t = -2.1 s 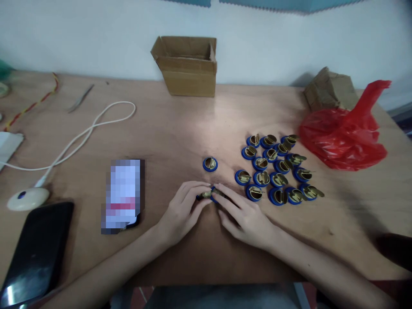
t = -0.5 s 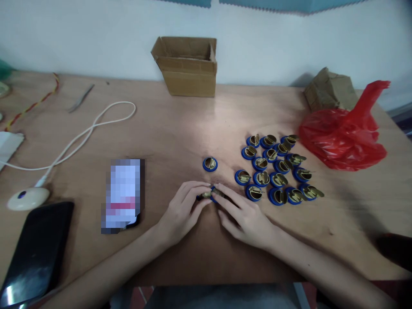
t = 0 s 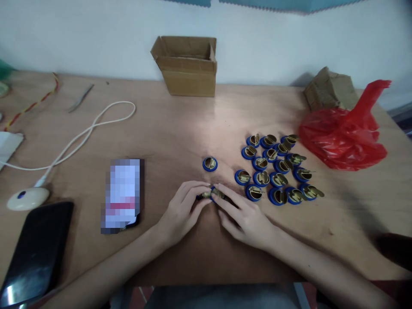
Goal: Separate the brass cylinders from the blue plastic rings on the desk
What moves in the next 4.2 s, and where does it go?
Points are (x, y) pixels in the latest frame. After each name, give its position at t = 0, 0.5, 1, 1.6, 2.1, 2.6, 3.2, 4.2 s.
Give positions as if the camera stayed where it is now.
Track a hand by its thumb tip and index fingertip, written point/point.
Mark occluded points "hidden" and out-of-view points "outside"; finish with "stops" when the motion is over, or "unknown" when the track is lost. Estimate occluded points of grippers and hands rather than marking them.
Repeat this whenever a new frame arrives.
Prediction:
right hand: (223, 211)/(211, 196) (222, 211)/(211, 195) (222, 211)/(212, 194) (223, 211)/(211, 194) (223, 211)/(211, 196) (223, 211)/(211, 194) (223, 211)/(210, 194) (222, 206)/(215, 187)

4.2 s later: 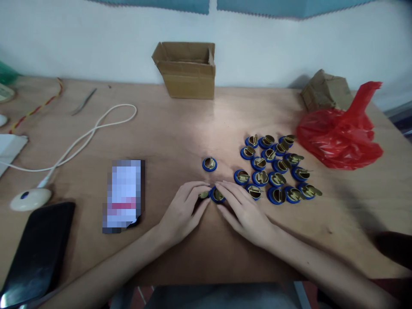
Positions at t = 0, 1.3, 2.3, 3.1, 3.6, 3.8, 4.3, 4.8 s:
blue plastic ring: (215, 194) (215, 198) (214, 199) (210, 200) (208, 198) (208, 197) (212, 194) (214, 191)
brass cylinder with lid: (203, 195) (192, 174) stops
left hand: (207, 198)/(210, 191) (215, 210)/(217, 199) (216, 199)/(216, 193) (215, 198)/(219, 191) (210, 194)/(211, 186) (211, 193)/(210, 186) (214, 196)/(210, 187) (214, 195)/(210, 186)
right hand: (221, 205)/(215, 187) (225, 212)/(218, 194) (223, 200)/(222, 191) (221, 195)/(223, 188) (217, 200)/(222, 188) (218, 199)/(223, 189) stops

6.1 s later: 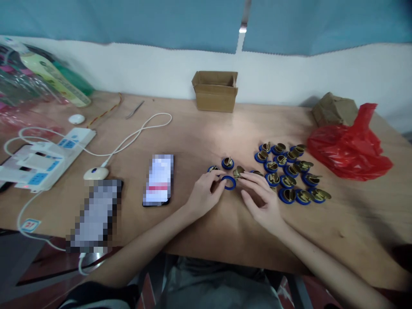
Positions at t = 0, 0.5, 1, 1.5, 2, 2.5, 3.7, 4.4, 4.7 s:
brass cylinder with lid: (238, 173) (231, 181) (230, 180) (217, 165) (205, 143) (209, 146) stops
blue plastic ring: (229, 182) (216, 209) (216, 209) (212, 203) (217, 207) (236, 185) hidden hidden hidden
brass cylinder with lid: (213, 169) (213, 169) (213, 169) (213, 169) (213, 169) (211, 165) (234, 187) (236, 191) (235, 192)
blue plastic ring: (212, 171) (212, 171) (212, 171) (212, 171) (212, 171) (211, 168) (235, 182) (235, 186) (235, 187)
left hand: (224, 181)/(226, 175) (224, 181)/(230, 179) (224, 181)/(228, 175) (215, 171)/(217, 159) (209, 147)/(209, 143) (213, 164)/(210, 157) (233, 196)/(237, 176) (235, 200)/(238, 183) (234, 201)/(237, 184)
right hand: (243, 191)/(236, 181) (237, 204)/(227, 191) (245, 196)/(236, 189) (224, 217)/(216, 202) (221, 213)/(219, 210) (235, 193)/(232, 193) (240, 191)/(239, 180) (242, 192)/(243, 185) (243, 192)/(242, 183)

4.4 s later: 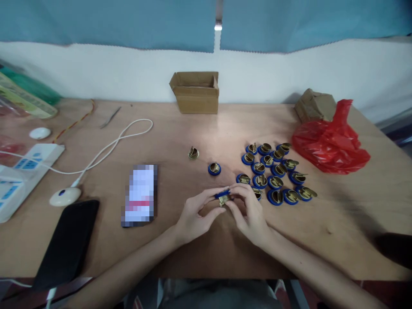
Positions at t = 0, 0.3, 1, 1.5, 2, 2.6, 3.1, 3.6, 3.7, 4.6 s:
blue plastic ring: (222, 194) (222, 195) (223, 197) (226, 200) (225, 198) (225, 200) (224, 205) (223, 207) (223, 207) (223, 201)
left hand: (223, 209)/(224, 191) (222, 210)/(224, 192) (220, 208)/(223, 192) (218, 205)/(224, 199) (218, 203)/(218, 194) (219, 203)/(213, 199) (217, 208)/(216, 206) (219, 210)/(216, 213) (219, 210)/(217, 214) (217, 202)/(216, 204)
right hand: (230, 200)/(229, 193) (231, 200)/(227, 192) (230, 200)/(228, 195) (230, 202)/(227, 198) (228, 202)/(226, 194) (231, 203)/(229, 197) (231, 206)/(230, 205) (230, 207)/(229, 205) (230, 207)/(229, 206) (231, 195)/(229, 195)

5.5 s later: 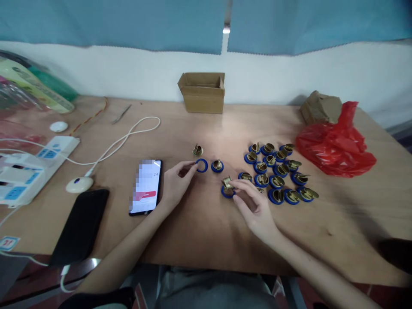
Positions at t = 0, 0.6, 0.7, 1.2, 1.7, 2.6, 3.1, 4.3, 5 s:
blue plastic ring: (227, 191) (227, 191) (227, 191) (227, 191) (227, 190) (216, 186) stops
brass cylinder with lid: (227, 183) (219, 186) (219, 186) (213, 180) (184, 159) stops
brass cylinder with lid: (217, 165) (217, 165) (217, 165) (217, 165) (217, 165) (217, 165) (223, 174) (231, 187) (230, 192)
blue plastic ring: (217, 168) (217, 168) (217, 168) (217, 168) (217, 168) (217, 168) (227, 173) (230, 183) (229, 188)
left hand: (197, 166)/(195, 162) (220, 186)/(225, 186) (219, 186)/(223, 182) (209, 186)/(213, 176) (181, 164)/(185, 159) (215, 172)/(218, 158) (224, 177)/(228, 167) (235, 202)/(234, 180) (240, 208)/(236, 184)
right hand: (235, 195)/(228, 185) (227, 213)/(215, 200) (231, 210)/(220, 198) (238, 197)/(229, 193) (233, 198)/(226, 195) (222, 208)/(212, 202) (233, 192)/(231, 186) (239, 190)/(238, 181) (240, 190)/(238, 187)

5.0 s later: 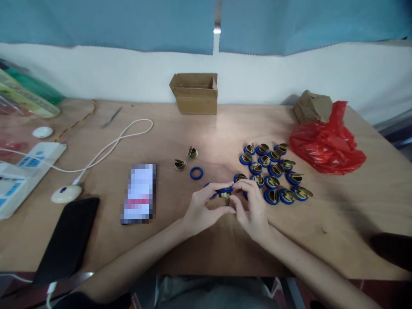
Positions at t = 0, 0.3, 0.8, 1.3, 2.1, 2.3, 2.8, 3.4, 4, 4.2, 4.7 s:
brass cylinder with lid: (225, 195) (225, 195) (223, 187) (228, 188) (236, 182) (232, 184) (229, 187) (226, 187) (180, 151) (168, 153) hidden
blue plastic ring: (225, 191) (224, 191) (224, 190) (224, 192) (200, 167) (200, 168) (197, 171) stops
left hand: (236, 212)/(231, 187) (235, 210)/(231, 187) (231, 200)/(228, 185) (221, 193)/(228, 175) (207, 173)/(204, 157) (204, 173)/(201, 159) (198, 174)/(199, 168) (214, 180)/(216, 170) (183, 156)/(185, 147) (169, 156)/(171, 147) (171, 158)/(170, 144)
right hand: (236, 193)/(233, 190) (236, 194)/(233, 192) (232, 194)/(231, 197) (235, 189)/(233, 186) (237, 188)/(240, 195) (234, 191)/(236, 197) (231, 193)/(233, 200) (230, 195)/(229, 197) (230, 195)/(230, 187) (239, 187)/(238, 180) (243, 180)/(244, 181)

